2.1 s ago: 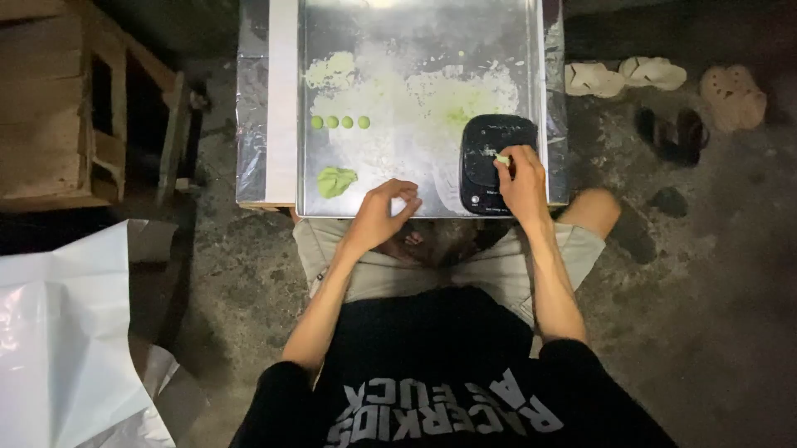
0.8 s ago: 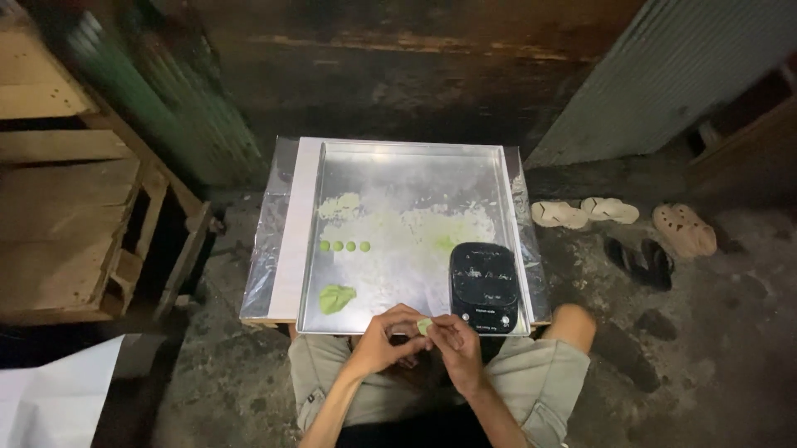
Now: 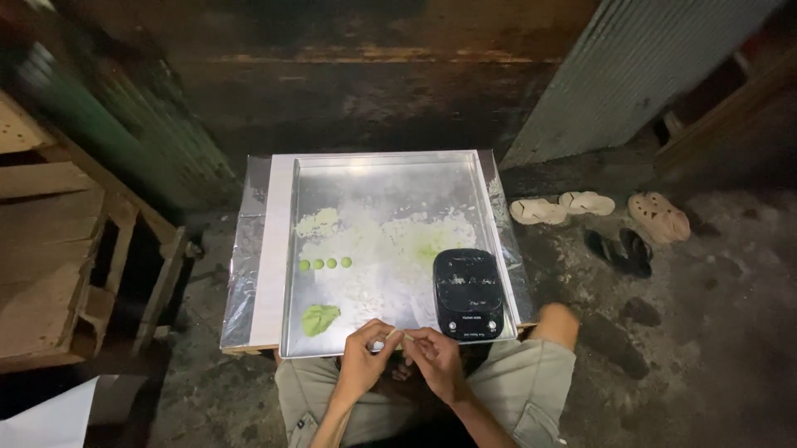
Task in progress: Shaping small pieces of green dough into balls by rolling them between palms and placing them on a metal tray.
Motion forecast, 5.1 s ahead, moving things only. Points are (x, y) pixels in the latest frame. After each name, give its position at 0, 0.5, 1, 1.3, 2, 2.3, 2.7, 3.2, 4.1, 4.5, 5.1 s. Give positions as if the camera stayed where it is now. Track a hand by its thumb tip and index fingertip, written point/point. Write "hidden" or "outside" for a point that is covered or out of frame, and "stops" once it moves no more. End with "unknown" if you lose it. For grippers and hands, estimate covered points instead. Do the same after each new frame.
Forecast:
small green dough piece: (400, 345) (397, 333) (399, 334) (397, 333) (408, 327) (409, 329) (404, 332) (402, 334) (401, 346) (407, 332) (407, 337)
left hand: (400, 337)/(398, 339) (399, 332)/(390, 343) (401, 337)/(391, 350) (403, 343)/(403, 340) (400, 344)/(409, 336) (399, 340)/(407, 327) (398, 336)/(404, 330) (398, 347)/(404, 323) (400, 336)/(399, 323) (406, 342)/(404, 338) (404, 344)/(403, 349)
right hand: (406, 346)/(401, 339) (414, 345)/(407, 324) (412, 349)/(404, 330) (416, 350)/(402, 333) (417, 336)/(413, 333) (417, 338)/(410, 326) (417, 342)/(408, 327) (410, 343)/(408, 341) (407, 342)/(399, 332) (416, 337)/(411, 338) (417, 340)/(409, 339)

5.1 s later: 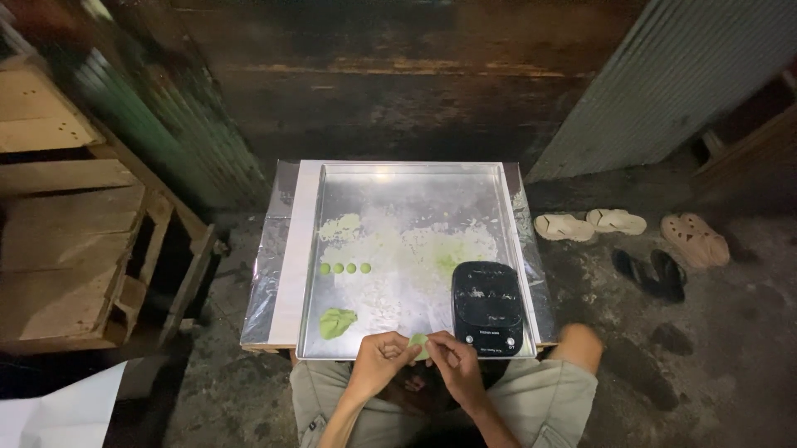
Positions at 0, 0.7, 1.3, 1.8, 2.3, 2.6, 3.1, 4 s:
left hand: (416, 351)/(415, 356) (416, 345)/(418, 342) stops

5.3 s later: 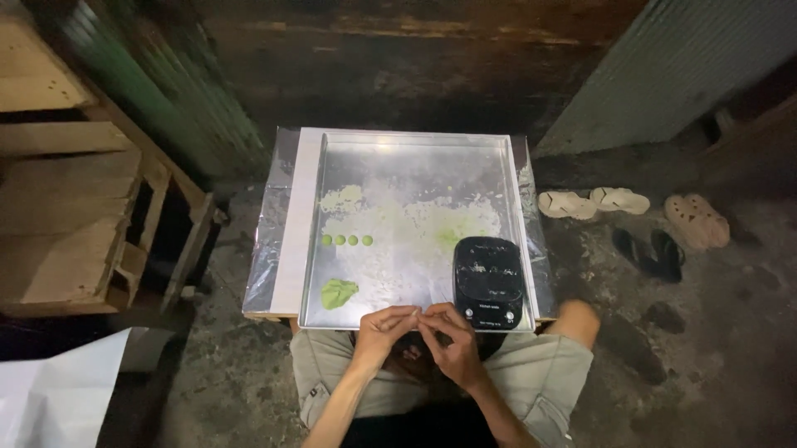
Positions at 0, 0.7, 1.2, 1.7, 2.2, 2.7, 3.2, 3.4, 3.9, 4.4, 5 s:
left hand: (413, 321)/(417, 311) (412, 317)/(407, 303) (406, 311)/(412, 306) (414, 316)/(422, 310) (420, 337)/(424, 329) (415, 326)/(406, 316) (411, 318)/(415, 321) (413, 314)/(417, 308) (409, 315)/(416, 312) (418, 318)/(427, 306) (419, 330)/(416, 316)
right hand: (419, 329)/(417, 320) (418, 325)/(415, 317) (416, 328)/(412, 305) (419, 325)/(420, 316) (424, 334)/(428, 313) (412, 336)/(405, 314) (421, 325)/(417, 307) (412, 331)/(419, 303) (414, 327)/(411, 302) (415, 327)/(416, 309) (413, 337)/(409, 318)

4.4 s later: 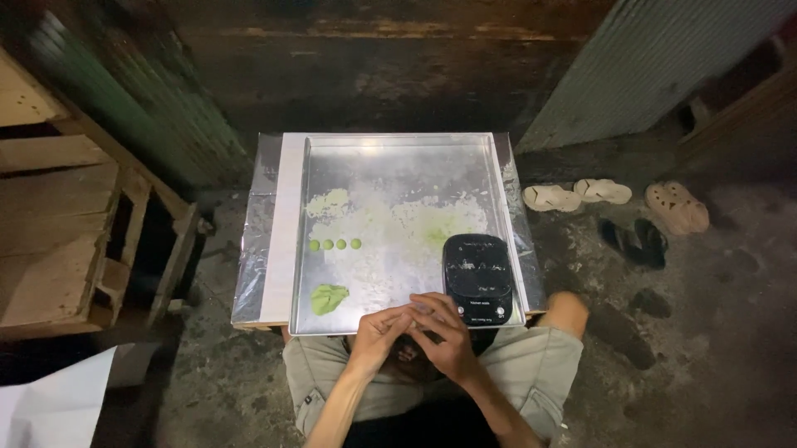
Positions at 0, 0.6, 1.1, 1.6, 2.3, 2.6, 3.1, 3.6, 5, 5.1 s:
left hand: (408, 319)/(417, 307) (410, 331)/(407, 318) (406, 319)/(415, 309) (404, 320)/(409, 311) (369, 290)/(420, 271) (390, 302)/(421, 277) (387, 300)/(426, 272) (389, 295)/(430, 264) (405, 310)/(434, 276) (425, 323)/(446, 290)
right hand: (406, 328)/(405, 310) (404, 338)/(399, 319) (405, 329)/(403, 305) (406, 327)/(408, 309) (410, 399)/(389, 306) (414, 314)/(413, 266) (418, 336)/(424, 284) (426, 326)/(427, 279) (433, 355)/(410, 288) (463, 332)/(437, 266)

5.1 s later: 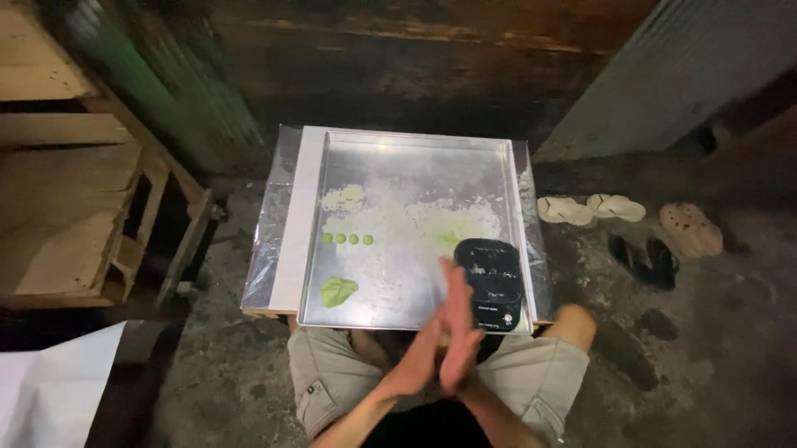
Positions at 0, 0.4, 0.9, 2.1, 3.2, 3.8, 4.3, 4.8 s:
left hand: (439, 325)/(460, 293) (425, 308)/(457, 276) (433, 328)/(453, 286) (431, 301)/(454, 272) (425, 317)/(453, 293) (431, 306)/(453, 273) (438, 324)/(460, 283) (457, 335)/(473, 306)
right hand: (478, 336)/(455, 268) (427, 328)/(440, 279) (434, 331)/(437, 269) (445, 328)/(448, 270) (436, 326)/(444, 273) (436, 341)/(446, 276) (438, 348)/(456, 294) (467, 336)/(471, 268)

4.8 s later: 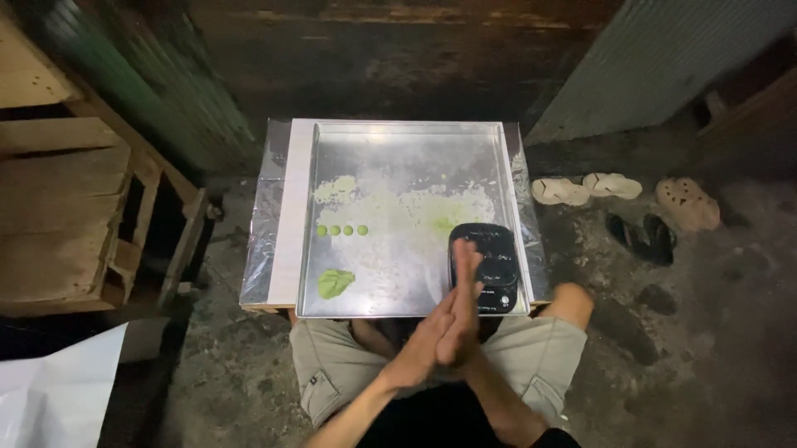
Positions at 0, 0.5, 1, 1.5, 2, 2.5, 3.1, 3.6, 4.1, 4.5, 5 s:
left hand: (449, 318)/(465, 289) (449, 316)/(469, 284) (436, 309)/(460, 284) (412, 292)/(432, 256) (433, 298)/(452, 265) (427, 314)/(447, 303) (405, 297)/(430, 270) (417, 294)/(430, 263) (416, 299)/(442, 274) (417, 303)/(443, 279) (428, 310)/(460, 286)
right hand: (458, 317)/(461, 250) (455, 346)/(465, 257) (454, 325)/(452, 256) (428, 318)/(428, 266) (435, 319)/(436, 260) (431, 313)/(432, 263) (423, 321)/(426, 262) (438, 332)/(430, 261) (441, 334)/(418, 266) (426, 337)/(423, 270) (429, 311)/(439, 271)

